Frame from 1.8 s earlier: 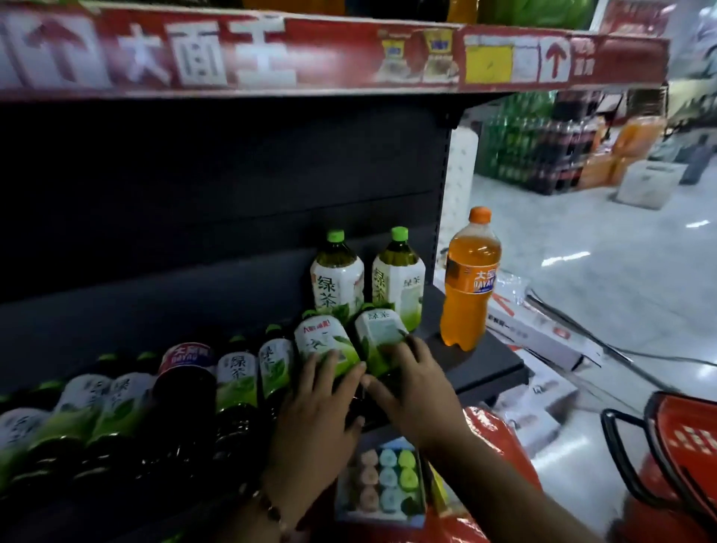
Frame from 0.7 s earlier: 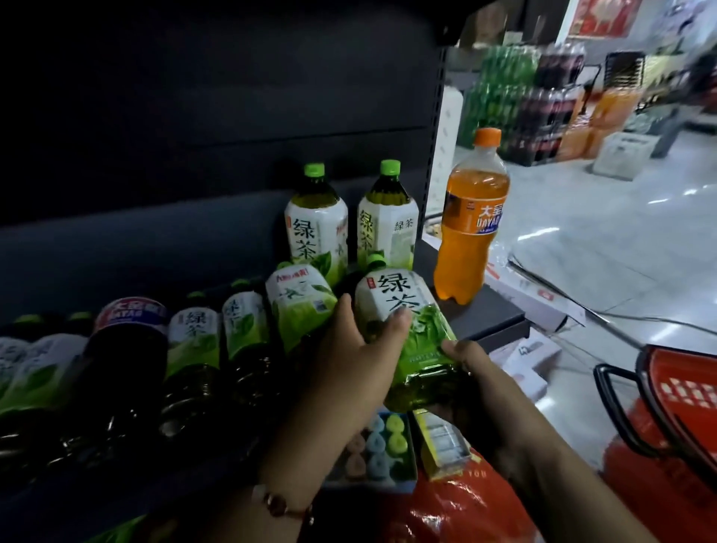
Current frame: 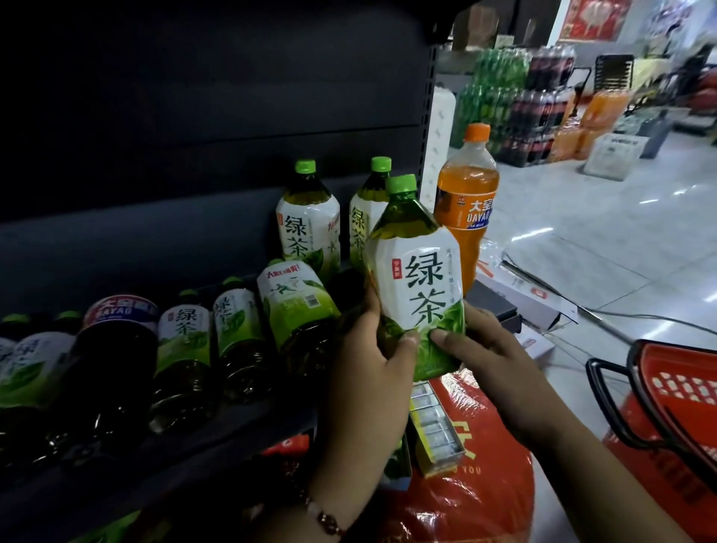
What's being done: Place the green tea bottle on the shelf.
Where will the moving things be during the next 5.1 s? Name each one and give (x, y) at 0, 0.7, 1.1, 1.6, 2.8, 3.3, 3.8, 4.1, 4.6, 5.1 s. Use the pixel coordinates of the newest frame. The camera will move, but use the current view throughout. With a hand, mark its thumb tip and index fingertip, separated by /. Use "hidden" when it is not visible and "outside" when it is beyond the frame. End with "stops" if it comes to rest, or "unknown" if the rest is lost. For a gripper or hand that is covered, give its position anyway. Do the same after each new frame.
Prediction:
large green tea bottle: (414, 280) (409, 264) stops
large green tea bottle: (297, 311) (297, 311) (297, 311) (295, 314) (318, 332) (332, 287) (335, 274) stops
small green tea bottle: (239, 334) (239, 334) (239, 334) (239, 334) (239, 334) (239, 334) (239, 334) (239, 334) (239, 334) (250, 346)
left hand: (417, 328)/(383, 268) (423, 324)/(392, 262) (307, 369)/(285, 301) (249, 421)/(243, 340) (309, 329)/(310, 314) (329, 348)/(296, 289) (334, 343)/(286, 294) (308, 339)/(276, 282) (193, 431)/(178, 371) (200, 411)/(182, 381)
right hand: (435, 332)/(428, 300) (421, 310)/(428, 267) (338, 342)/(346, 276) (267, 365)/(312, 326) (358, 345)/(343, 342) (346, 349)/(346, 305) (345, 349)/(371, 282) (349, 363)/(356, 295) (211, 396)/(231, 332) (209, 396)/(268, 367)

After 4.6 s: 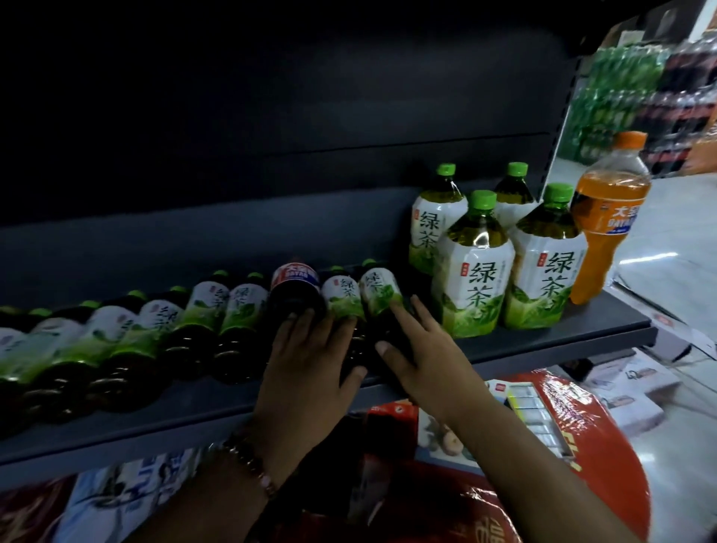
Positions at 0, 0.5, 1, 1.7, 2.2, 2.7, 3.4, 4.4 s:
small green tea bottle: (382, 297) (396, 313) (400, 305) (410, 274) stops
small green tea bottle: (344, 302) (344, 302) (344, 302) (344, 302) (344, 302) (363, 316) (349, 271) (362, 279)
left hand: (363, 366)/(346, 323) (366, 354)/(351, 330) (362, 354)/(347, 332) (357, 366)/(347, 328) (344, 359)/(335, 316) (322, 349)/(309, 301) (380, 311)/(329, 248) (337, 338)/(308, 290)
right hand: (377, 343)/(387, 298) (380, 341)/(408, 333) (399, 338)/(406, 338) (388, 326)/(419, 289) (371, 330)/(384, 302) (345, 331)/(365, 340) (336, 361)/(360, 321) (359, 345)/(363, 302)

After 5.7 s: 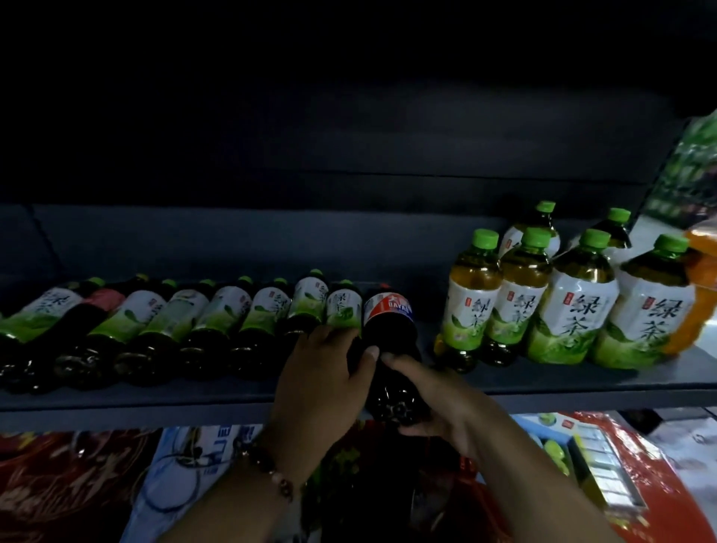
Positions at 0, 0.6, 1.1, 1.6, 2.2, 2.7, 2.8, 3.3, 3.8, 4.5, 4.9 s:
large Dayao cola bottle: (391, 349) (400, 346) (404, 280) (418, 281) stops
small green tea bottle: (344, 310) (344, 310) (344, 310) (344, 310) (344, 310) (344, 310) (344, 310) (352, 366) (353, 308) (369, 305) (370, 304)
left hand: (374, 341)/(364, 333) (419, 333)/(413, 335) (431, 355)/(389, 286) (430, 338)/(380, 270) (388, 351)/(370, 306) (296, 417)/(286, 359) (299, 421)/(290, 358) (331, 385)/(332, 337) (362, 355)/(360, 322) (369, 353)/(342, 297) (270, 383)/(268, 332)
right hand: (380, 356)/(387, 366) (407, 363)/(410, 357) (396, 372)/(428, 313) (406, 370)/(437, 313) (405, 377)/(414, 321) (309, 357)/(331, 322) (316, 355)/(336, 336) (343, 385)/(342, 382) (346, 390)/(365, 343) (360, 385)/(373, 323) (299, 395)/(300, 329)

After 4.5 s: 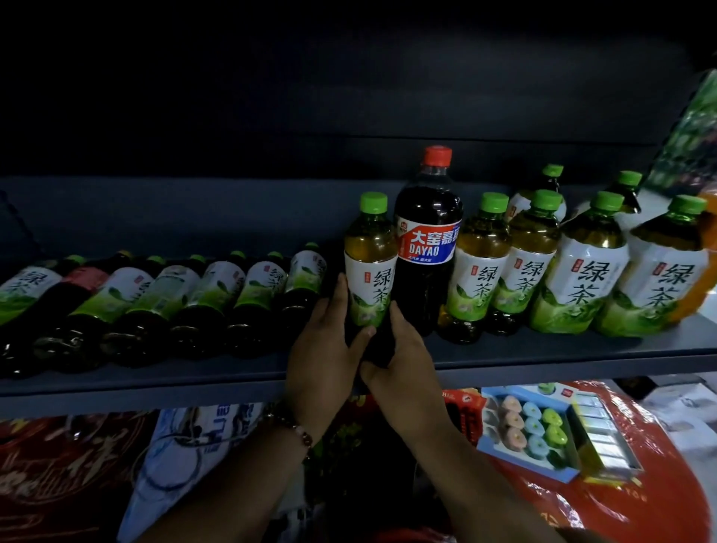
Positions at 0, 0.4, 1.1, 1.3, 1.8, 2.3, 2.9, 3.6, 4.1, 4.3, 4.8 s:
small green tea bottle: (304, 283) (304, 283) (309, 318) (307, 329) (304, 312) (302, 280) (287, 350) (310, 278) (315, 271) stops
small green tea bottle: (257, 298) (257, 298) (257, 298) (257, 298) (257, 298) (257, 298) (257, 298) (257, 298) (257, 298) (257, 298) (263, 322)
left hand: (371, 324)/(340, 266) (268, 357)/(263, 305) (244, 368)/(246, 313) (241, 352)/(244, 314) (297, 324)/(303, 315) (301, 317)/(274, 267) (283, 355)/(286, 355) (308, 302)/(291, 283) (239, 346)/(233, 289) (204, 353)/(195, 292) (202, 377)/(199, 320)
right hand: (363, 357)/(375, 292) (299, 369)/(297, 301) (257, 346)/(302, 337) (295, 337)/(299, 341) (302, 377)/(288, 348) (307, 346)/(301, 298) (279, 376)/(268, 380) (303, 354)/(308, 292) (262, 366)/(261, 303) (210, 352)/(229, 289) (218, 352)/(276, 326)

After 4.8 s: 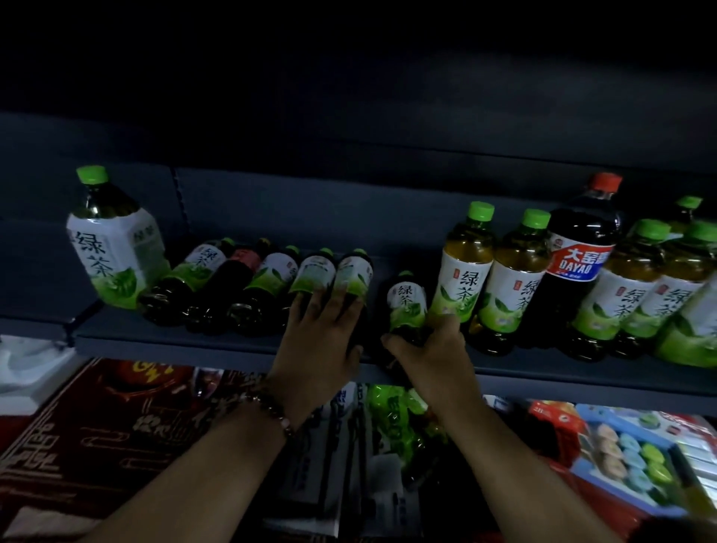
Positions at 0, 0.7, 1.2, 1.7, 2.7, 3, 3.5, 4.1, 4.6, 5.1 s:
small green tea bottle: (406, 316) (408, 326) (414, 276) stops
small green tea bottle: (352, 280) (352, 280) (352, 280) (352, 280) (355, 312) (351, 341) (349, 294) (363, 273) (370, 271) (370, 271)
left hand: (353, 356)/(351, 306) (412, 317)/(416, 325) (421, 325)/(398, 267) (414, 320)/(400, 269) (313, 361)/(316, 307) (328, 335)/(338, 347) (357, 331)/(344, 289) (365, 314)/(350, 267) (346, 323)/(332, 276) (241, 372)/(235, 322)
right hand: (381, 336)/(422, 320) (410, 354)/(405, 345) (405, 342)/(423, 289) (416, 358)/(424, 295) (324, 332)/(359, 328) (358, 352)/(348, 360) (352, 359)/(342, 333) (358, 345)/(373, 282) (361, 362)/(374, 302) (261, 337)/(288, 285)

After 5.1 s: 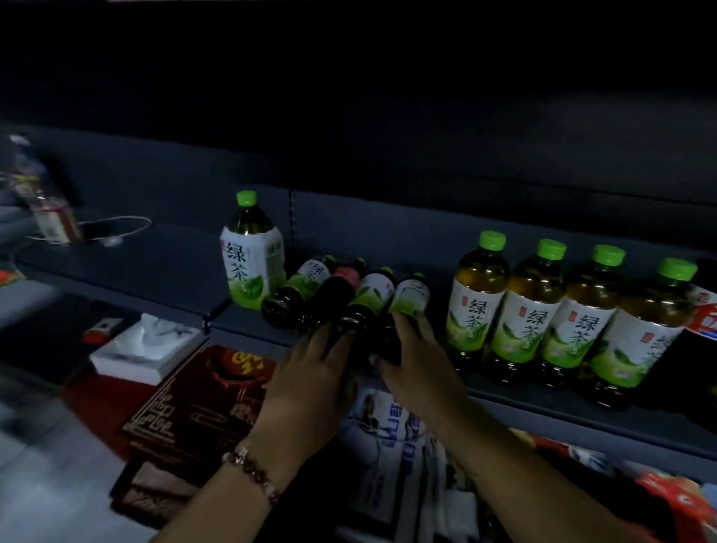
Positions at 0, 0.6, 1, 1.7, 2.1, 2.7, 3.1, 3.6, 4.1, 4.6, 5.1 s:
small green tea bottle: (408, 305) (406, 342) (410, 328) (426, 297) stops
small green tea bottle: (369, 300) (369, 300) (369, 300) (369, 300) (369, 300) (369, 300) (360, 325) (354, 348) (349, 288) (379, 284) (375, 282)
left hand: (353, 381)/(349, 335) (385, 333)/(384, 323) (422, 342)/(420, 324) (418, 333)/(402, 276) (391, 326)/(391, 302) (306, 347)/(311, 299) (304, 349)/(310, 300) (330, 339)/(325, 307) (355, 332)/(341, 282) (377, 324)/(353, 273) (316, 315)/(313, 279)
right hand: (369, 352)/(394, 307) (403, 350)/(409, 353) (413, 373)/(432, 343) (404, 366)/(437, 306) (400, 374)/(412, 315) (331, 323)/(359, 312) (325, 345)/(345, 341) (346, 386)/(345, 382) (335, 359)/(355, 301) (354, 355)/(386, 299) (328, 355)/(340, 304)

